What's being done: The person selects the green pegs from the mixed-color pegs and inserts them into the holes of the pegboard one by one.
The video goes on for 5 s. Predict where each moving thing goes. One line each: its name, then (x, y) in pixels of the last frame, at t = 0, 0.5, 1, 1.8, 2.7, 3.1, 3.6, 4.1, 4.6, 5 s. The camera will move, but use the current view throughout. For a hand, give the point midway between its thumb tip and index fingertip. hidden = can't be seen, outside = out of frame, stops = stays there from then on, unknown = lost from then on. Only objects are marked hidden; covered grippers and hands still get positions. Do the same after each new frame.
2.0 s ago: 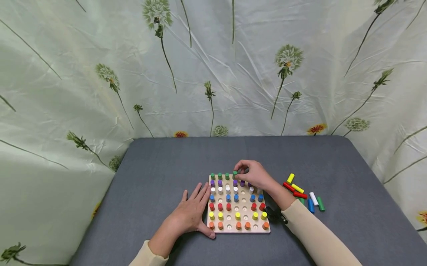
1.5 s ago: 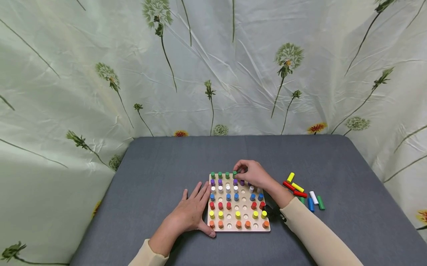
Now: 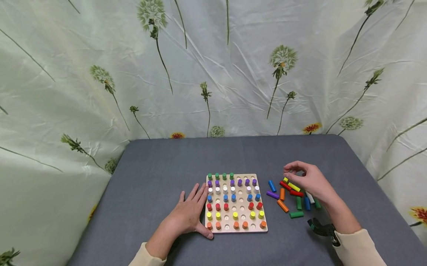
green peg: (318, 204) (318, 204) (316, 201) (297, 180) (261, 171) (246, 170) (239, 174) stops
right hand: (282, 173) (310, 182) (316, 196) (295, 177) (259, 169) (245, 167) (237, 173) (237, 176) (243, 172) (269, 174)

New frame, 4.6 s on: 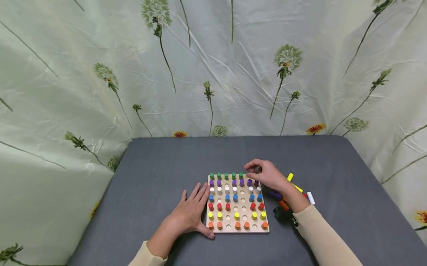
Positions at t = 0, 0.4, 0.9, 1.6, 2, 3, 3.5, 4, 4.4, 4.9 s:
green peg: (302, 205) (302, 205) (302, 205) (301, 205) (294, 199) (275, 177) (258, 173) (250, 174) stops
right hand: (246, 172) (271, 175) (295, 194) (300, 203) (292, 202) (272, 178) (257, 174) (248, 174) stops

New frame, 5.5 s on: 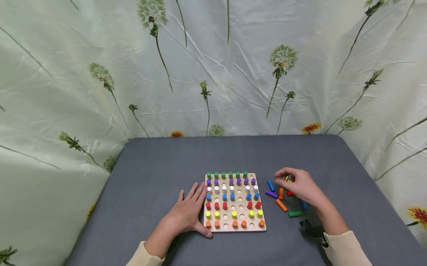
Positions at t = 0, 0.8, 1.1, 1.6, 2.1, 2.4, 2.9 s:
green peg: (295, 214) (295, 214) (292, 212) (279, 195) (268, 178) (259, 173) (253, 173)
right hand: (274, 181) (290, 217) (288, 215) (277, 196) (266, 179) (257, 174) (252, 174)

